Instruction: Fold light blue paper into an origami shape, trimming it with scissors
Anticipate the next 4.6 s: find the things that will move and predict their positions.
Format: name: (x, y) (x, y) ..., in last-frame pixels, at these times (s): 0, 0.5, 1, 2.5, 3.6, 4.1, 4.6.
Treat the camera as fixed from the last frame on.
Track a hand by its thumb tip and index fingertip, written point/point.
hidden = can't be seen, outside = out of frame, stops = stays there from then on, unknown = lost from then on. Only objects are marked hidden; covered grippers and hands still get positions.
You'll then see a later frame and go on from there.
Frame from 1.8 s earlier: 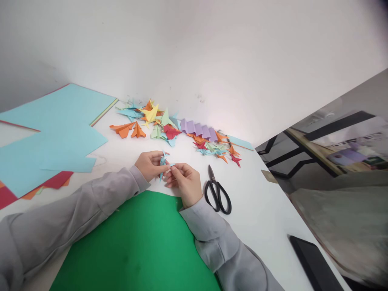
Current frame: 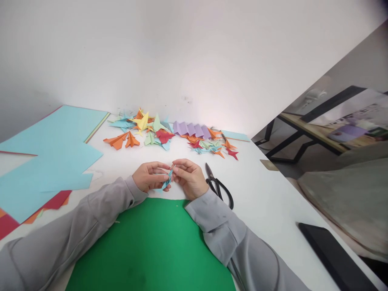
small light blue origami crane: (169, 179) (167, 176) (160, 174) (158, 175) (158, 174) stops
left hand: (172, 178)/(169, 169) (174, 180)/(174, 166) (170, 173)/(167, 169) (173, 180)/(166, 176) (171, 175)/(166, 173) (169, 171)/(165, 169) (168, 170)/(166, 169)
right hand: (172, 168)/(173, 164) (173, 166)/(174, 160) (169, 174)/(167, 173) (167, 179)/(167, 182) (165, 178)/(168, 180) (164, 174)/(165, 181) (166, 172)/(166, 178)

